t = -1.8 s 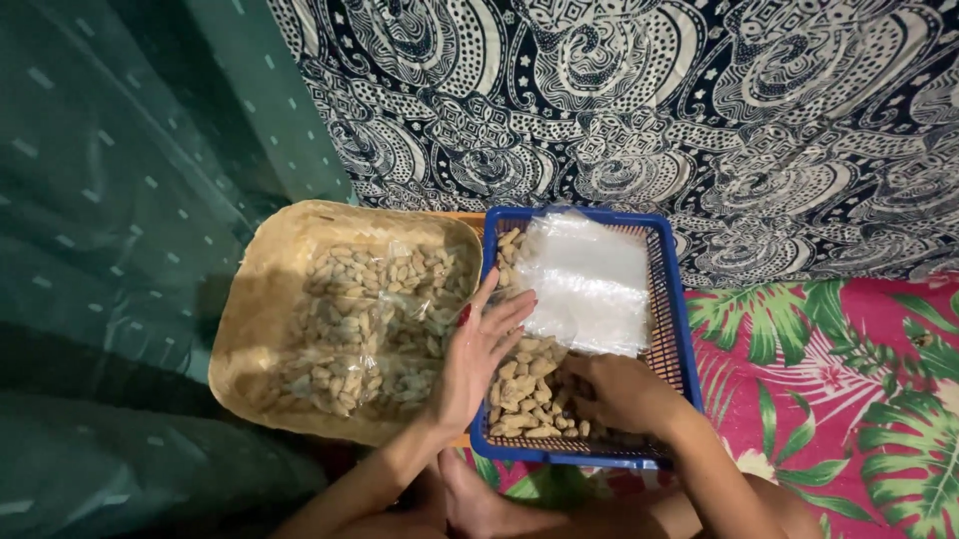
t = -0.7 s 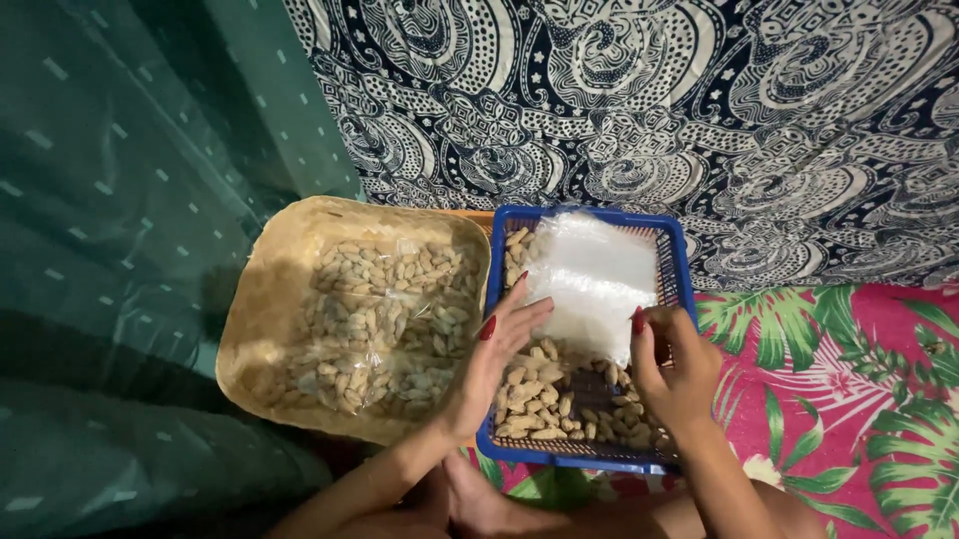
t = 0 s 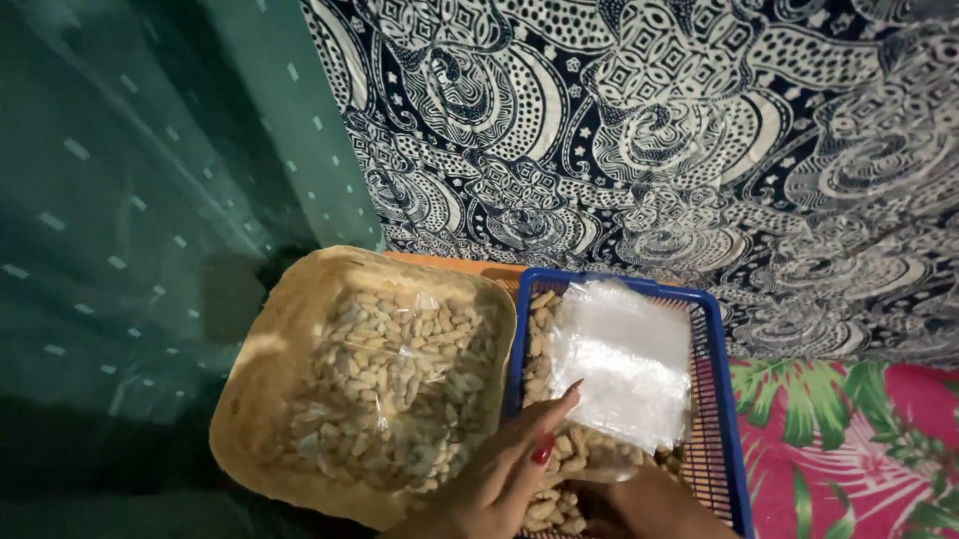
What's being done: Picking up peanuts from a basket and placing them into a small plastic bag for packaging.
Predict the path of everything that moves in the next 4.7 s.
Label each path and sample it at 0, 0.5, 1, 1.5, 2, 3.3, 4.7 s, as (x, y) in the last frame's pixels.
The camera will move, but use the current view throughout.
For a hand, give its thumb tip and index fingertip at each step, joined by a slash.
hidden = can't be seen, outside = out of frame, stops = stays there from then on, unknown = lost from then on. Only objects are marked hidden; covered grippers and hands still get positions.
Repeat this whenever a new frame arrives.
clear plastic bag filled with peanuts: (581, 449) (554, 435) (531, 429) (523, 421) (517, 418) (520, 418) (526, 413)
left hand: (541, 450)/(570, 397) (514, 438)/(539, 375) (486, 411)/(526, 366) (489, 401)/(529, 370) (480, 405)/(520, 378) (480, 402)/(524, 372) (458, 383)/(502, 351)
right hand: (601, 524)/(572, 492) (645, 443)/(636, 397) (633, 416)/(624, 421) (568, 504)/(543, 484) (595, 506)/(591, 499) (574, 489)/(556, 487) (566, 509)/(532, 495)

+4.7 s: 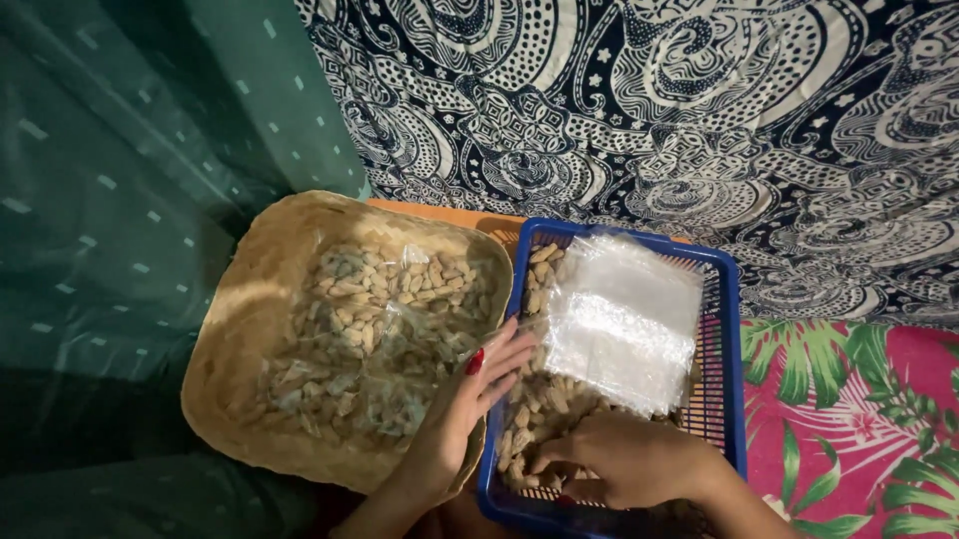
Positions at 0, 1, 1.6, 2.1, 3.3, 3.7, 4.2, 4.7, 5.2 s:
clear plastic bag filled with peanuts: (545, 392) (542, 395) (546, 394) (546, 390) (552, 371) (538, 375) (550, 379) (550, 382) (544, 391)
left hand: (475, 359)/(519, 325) (480, 363)/(518, 326) (478, 364)/(519, 328) (475, 362)/(522, 326) (525, 425)/(527, 357) (523, 423)/(520, 371) (490, 399)/(498, 373) (486, 375)/(508, 347) (474, 370)/(492, 328)
right hand: (578, 490)/(541, 473) (609, 465)/(583, 450) (608, 358)/(597, 332) (628, 340)/(634, 297) (580, 417)/(573, 353) (564, 411)/(563, 367) (600, 334)/(580, 339) (603, 350)/(582, 332) (602, 355)/(575, 313)

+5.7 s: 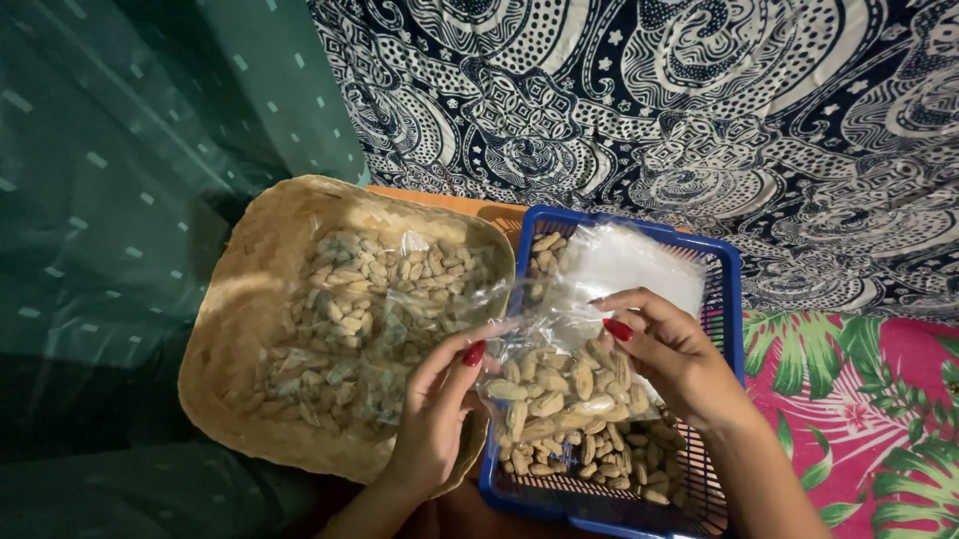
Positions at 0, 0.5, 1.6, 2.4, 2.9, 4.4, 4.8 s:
clear plastic bag filled with peanuts: (563, 383) (581, 409) (545, 371) (486, 333) (334, 229) (346, 260) (353, 260)
left hand: (476, 364)/(497, 332) (453, 354)/(512, 324) (547, 437)/(518, 330) (472, 377)/(493, 349) (318, 251)/(328, 249) (384, 330)/(369, 245) (371, 323)/(388, 288)
right hand: (619, 336)/(600, 306) (641, 353)/(649, 360) (562, 396)/(545, 368) (544, 430)/(546, 371) (572, 383)/(583, 329) (574, 370)/(576, 321) (577, 365)/(579, 314)

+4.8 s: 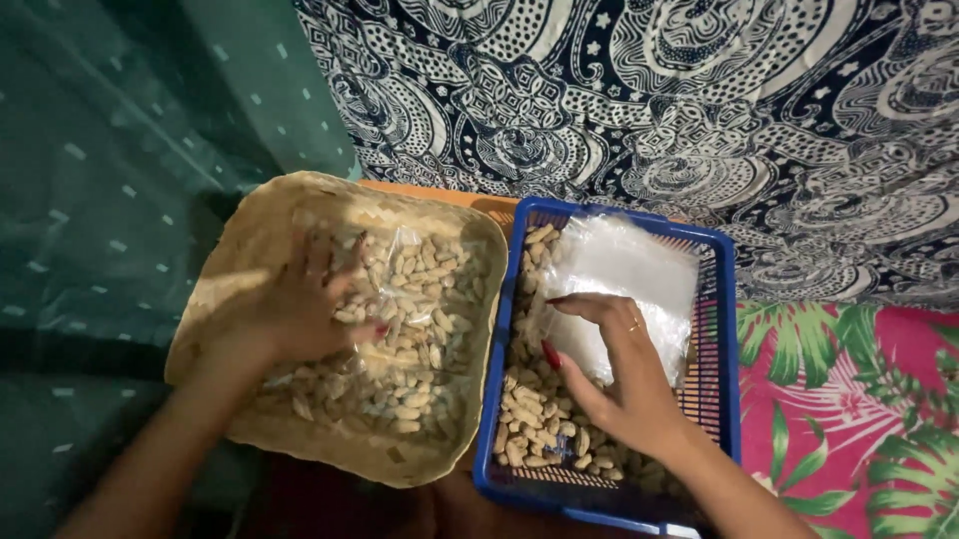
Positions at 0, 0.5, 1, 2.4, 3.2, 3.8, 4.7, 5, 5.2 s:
empty clear plastic bag: hidden hidden hidden (590, 288) (595, 300) (594, 302) (546, 232) (506, 138) (470, 153)
stack of clear plastic bags: (619, 296) (619, 296) (619, 296) (641, 283) (639, 298) (648, 294) (670, 289) (664, 283) (658, 277)
left hand: (355, 322)/(373, 286) (366, 314)/(342, 227) (384, 297)/(376, 234) (559, 262)/(556, 249) (592, 267)/(579, 256) (603, 263)/(575, 260) (492, 189)/(496, 192) (434, 157)/(425, 157) (413, 190)/(406, 197)
right hand: (559, 363)/(561, 312) (579, 342)/(576, 303) (583, 365)/(580, 319) (616, 345)/(596, 292) (569, 329)/(617, 267) (587, 319)/(629, 252) (630, 308)/(641, 249) (597, 294)/(646, 236) (584, 297)/(620, 251)

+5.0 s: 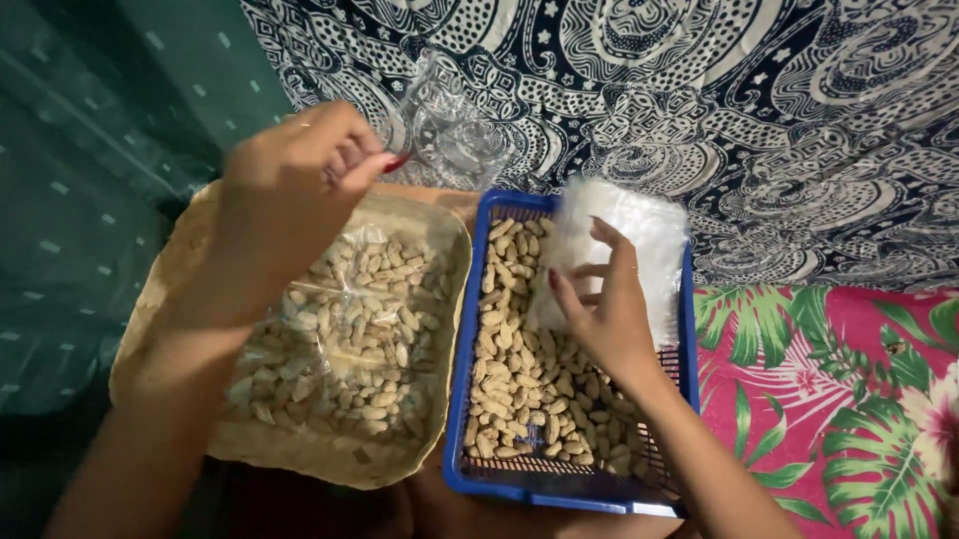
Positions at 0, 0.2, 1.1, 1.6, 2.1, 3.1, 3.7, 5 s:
empty clear plastic bag: (447, 132) (404, 146) (441, 317) (443, 312) (444, 312) (459, 298) (460, 318) (453, 361)
stack of clear plastic bags: (616, 265) (609, 260) (585, 279) stops
left hand: (376, 154)/(366, 155) (349, 186)/(344, 193) (465, 375)/(479, 337) (464, 362)/(489, 320) (454, 370)/(468, 329) (460, 376)/(479, 337) (518, 416)/(453, 315) (509, 457)/(466, 304)
right hand: (554, 281)/(597, 221) (541, 284)/(574, 238) (515, 357)/(528, 357) (504, 362)/(505, 366) (478, 383)/(481, 332) (472, 394)/(490, 302) (504, 427)/(514, 296) (484, 412)/(473, 410)

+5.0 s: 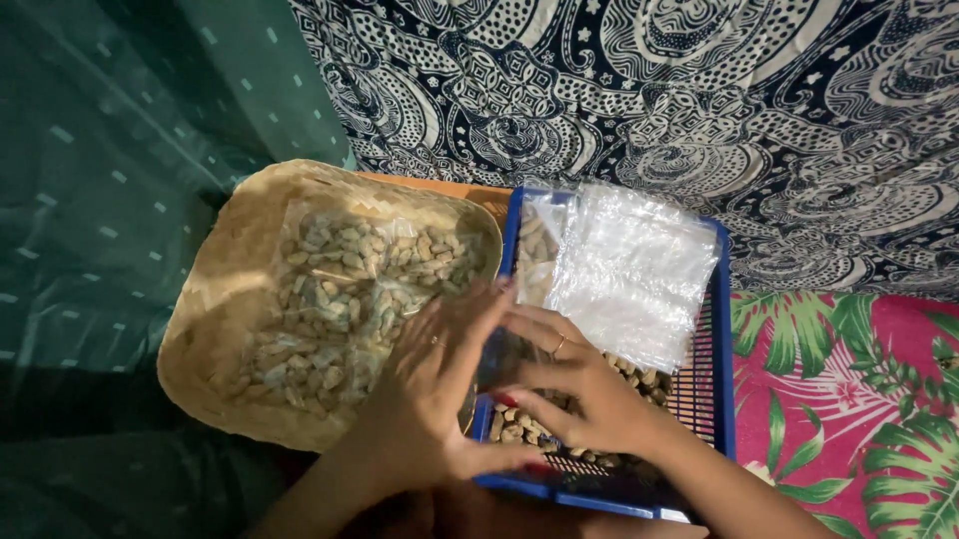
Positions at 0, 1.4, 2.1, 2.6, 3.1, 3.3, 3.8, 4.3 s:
empty clear plastic bag: (487, 352) (457, 366) stops
left hand: (543, 452)/(506, 295) (496, 431)/(460, 378) (499, 430)/(465, 375) (486, 430)/(457, 376) (487, 430)/(458, 377) stops
right hand: (514, 405)/(503, 403) (532, 395)/(518, 375) (525, 380)/(524, 351) (531, 374)/(525, 361) (540, 381)/(537, 362) (541, 368)/(537, 363) (550, 401)/(550, 389) (554, 332)/(559, 308)

